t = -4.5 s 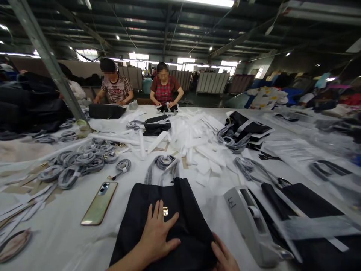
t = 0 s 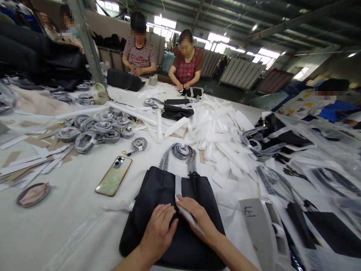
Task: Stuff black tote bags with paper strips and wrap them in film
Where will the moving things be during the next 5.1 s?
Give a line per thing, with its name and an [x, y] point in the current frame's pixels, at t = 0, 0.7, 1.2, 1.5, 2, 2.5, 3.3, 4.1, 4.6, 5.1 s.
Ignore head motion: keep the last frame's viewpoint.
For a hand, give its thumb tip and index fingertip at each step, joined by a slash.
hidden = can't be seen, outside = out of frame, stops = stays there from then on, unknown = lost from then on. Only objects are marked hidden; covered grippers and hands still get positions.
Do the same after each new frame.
black tote bag: [175, 215] [176, 215] [177, 215] [177, 215] [174, 216] [172, 218] [171, 205] stops
white foam paper strip: hidden hidden hidden hidden hidden hidden hidden [244, 159] [235, 152] [226, 188]
clear plastic film strip: [228, 205] [228, 205] [228, 205] [228, 205] [228, 205] [228, 205] [239, 216] [250, 224] stops
left hand: [172, 219]/[177, 210] [179, 221]/[181, 203] [178, 222]/[179, 205] [168, 221]/[175, 210] [168, 215]/[176, 210] [166, 223]/[175, 211] [181, 228]/[188, 211] [178, 223]/[188, 215] unknown
right hand: [183, 212]/[176, 203] [184, 202]/[180, 199] [183, 204]/[177, 203] [185, 215]/[175, 206] [196, 218]/[184, 198] [186, 230]/[177, 209] [233, 214]/[227, 219] [272, 202]/[278, 192] [237, 155]/[240, 154] [224, 199]/[230, 199]

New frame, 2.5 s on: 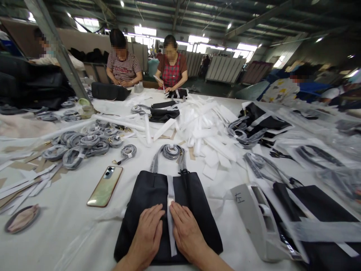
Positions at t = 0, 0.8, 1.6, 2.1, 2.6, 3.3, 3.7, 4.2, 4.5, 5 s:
black tote bag: [169, 216] [166, 204] stops
white foam paper strip: hidden hidden [226, 148] [219, 143] [210, 178] [223, 192] [207, 192] [204, 196] stops
clear plastic film strip: [220, 196] [229, 203] [238, 207] stops
left hand: [159, 221]/[166, 208] [174, 223]/[179, 206] [172, 219]/[180, 209] unknown
right hand: [178, 224]/[168, 206] [221, 201]/[218, 207] [254, 183]/[258, 173] [222, 145]/[225, 144] [211, 189]/[217, 188] [225, 205]/[227, 213] [210, 207]/[217, 218] [212, 212]/[211, 218] [209, 213]/[208, 213] [209, 213]/[209, 215]

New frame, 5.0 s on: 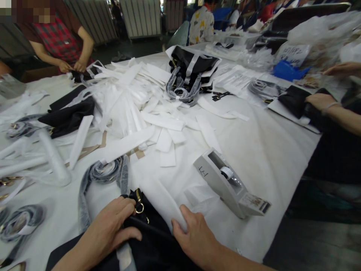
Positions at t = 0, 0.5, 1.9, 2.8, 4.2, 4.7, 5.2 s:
black tote bag: [125, 245] [126, 244] [128, 252] [125, 258] [134, 234] stops
white foam paper strip: [165, 203] [165, 201] [160, 202] [174, 221] [176, 202] stops
white foam paper strip: [208, 133] [208, 133] [208, 133] [208, 133] [208, 133] [200, 121] [4, 263]
left hand: [140, 223]/[135, 219] [149, 203]/[144, 200] [139, 201]/[135, 196] [158, 239]/[167, 205] [176, 240]/[179, 206] [173, 248]/[172, 204] outside
right hand: [177, 221]/[178, 221] [177, 220]/[178, 222] [172, 216]/[174, 218] [194, 238]/[202, 254] [187, 211]/[181, 203] [206, 136]/[211, 138] outside/[68, 256]

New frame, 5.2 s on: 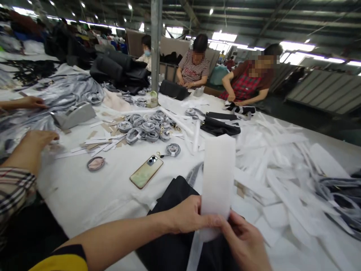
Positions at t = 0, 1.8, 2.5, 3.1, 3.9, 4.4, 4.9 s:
black tote bag: [172, 230] [199, 222] [200, 218] [200, 218] [200, 246] [203, 252] [203, 240]
white foam paper strip: [217, 184] [173, 199] [174, 196] [177, 194] [170, 192] [165, 191] [167, 183]
left hand: [223, 217]/[224, 206] [155, 218]/[154, 223] [159, 208]/[157, 215] [153, 220]/[162, 211] unknown
right hand: [229, 217]/[221, 209] [159, 222]/[165, 213] [161, 223]/[165, 213] [157, 225]/[165, 206] [181, 268]/[185, 229] [161, 265]/[168, 228] unknown

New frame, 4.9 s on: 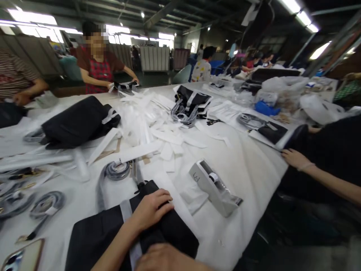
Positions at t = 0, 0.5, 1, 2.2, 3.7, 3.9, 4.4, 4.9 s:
black tote bag: [131, 233] [129, 232] [131, 223] [129, 232] [129, 250] stops
white foam paper strip: [176, 202] [169, 195] [176, 204] [174, 207] stops
clear plastic film strip: [193, 197] [193, 197] [193, 197] [193, 197] [193, 197] [195, 202] [193, 207] [200, 212]
left hand: [173, 204]/[174, 200] [167, 216]/[169, 216] [174, 221]/[169, 206] [172, 203]/[167, 200] [174, 248]/[178, 220] stops

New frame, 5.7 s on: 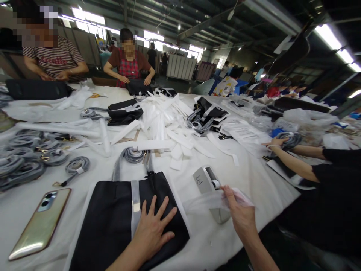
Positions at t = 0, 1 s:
clear plastic film strip: [217, 200] [162, 199]
left hand: [170, 231]/[177, 208] [153, 219]/[166, 206]
right hand: [223, 188]/[221, 190] [154, 190]/[153, 206]

